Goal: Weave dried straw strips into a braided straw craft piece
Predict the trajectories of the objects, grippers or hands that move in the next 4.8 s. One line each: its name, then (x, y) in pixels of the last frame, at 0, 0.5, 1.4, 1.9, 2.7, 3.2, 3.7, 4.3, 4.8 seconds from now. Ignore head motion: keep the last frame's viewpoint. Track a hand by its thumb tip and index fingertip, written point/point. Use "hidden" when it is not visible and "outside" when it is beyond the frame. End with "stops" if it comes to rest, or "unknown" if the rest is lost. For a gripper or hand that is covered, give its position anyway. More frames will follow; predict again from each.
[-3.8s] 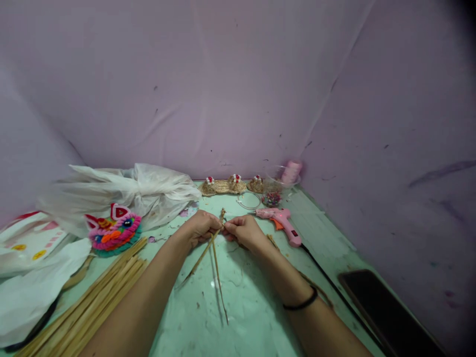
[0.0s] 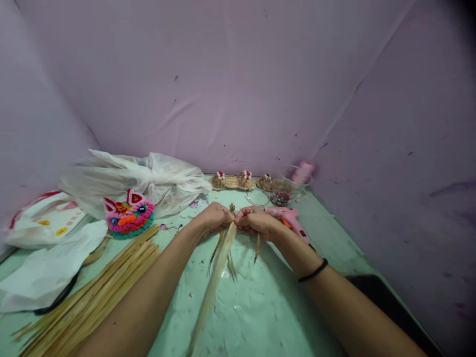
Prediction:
left hand: (231, 223)/(227, 222) (232, 221)/(228, 221) (230, 223)/(231, 224) (231, 223)/(231, 225) (229, 223)/(231, 225) (240, 232)/(237, 228) (231, 215)/(235, 218) (234, 225)/(236, 229) (235, 226)/(234, 226)

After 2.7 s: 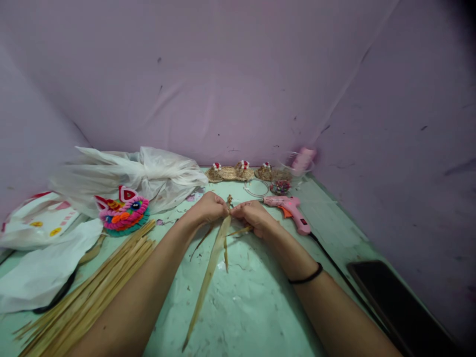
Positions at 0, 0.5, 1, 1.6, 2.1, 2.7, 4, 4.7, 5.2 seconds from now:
left hand: (226, 215)/(228, 217) (238, 224)/(235, 220) (228, 207)/(232, 210) (232, 217)/(233, 222) (233, 218)/(231, 218) (232, 215)/(229, 217) (240, 229)/(240, 229) (234, 218)/(234, 218) (235, 218)/(233, 218)

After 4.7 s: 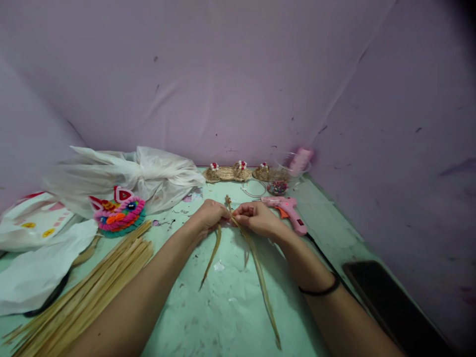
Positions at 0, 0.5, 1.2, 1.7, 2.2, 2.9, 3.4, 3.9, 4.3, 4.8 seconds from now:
right hand: (239, 219)/(236, 219) (249, 242)/(247, 247) (250, 251)/(249, 255) (247, 253)/(246, 256) (248, 217)/(244, 216) (237, 222)/(234, 225) (229, 232)/(227, 232) (236, 218)/(232, 217) (234, 223)/(233, 225) (230, 219)/(230, 221)

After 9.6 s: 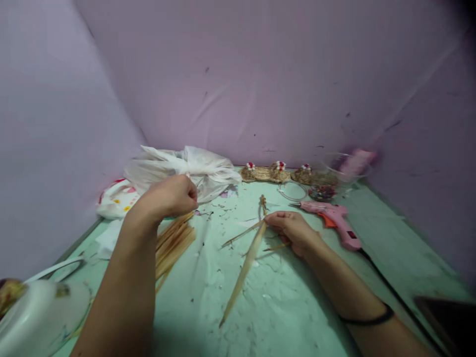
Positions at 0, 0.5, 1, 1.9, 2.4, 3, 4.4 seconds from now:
long dried straw strip: hidden hidden (191, 211) (238, 251) (216, 231) (216, 233) (227, 245)
short dried straw strip: hidden hidden hidden hidden hidden (232, 204) (227, 222)

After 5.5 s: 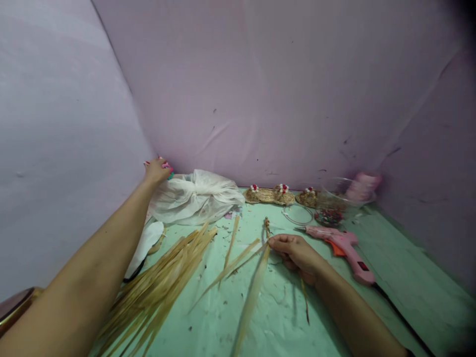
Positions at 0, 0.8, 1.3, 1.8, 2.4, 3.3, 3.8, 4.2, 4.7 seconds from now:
colorful yarn lion head ornament: hidden (154, 175) (170, 170) (171, 170) hidden hidden hidden hidden hidden
knotted white plastic bag: (195, 197) (195, 197) (195, 197) (192, 191) (189, 186) (187, 183) stops
long dried straw strip: (231, 268) (231, 268) (231, 268) (231, 268) (231, 268) (250, 252) (260, 244) (236, 270) (235, 274)

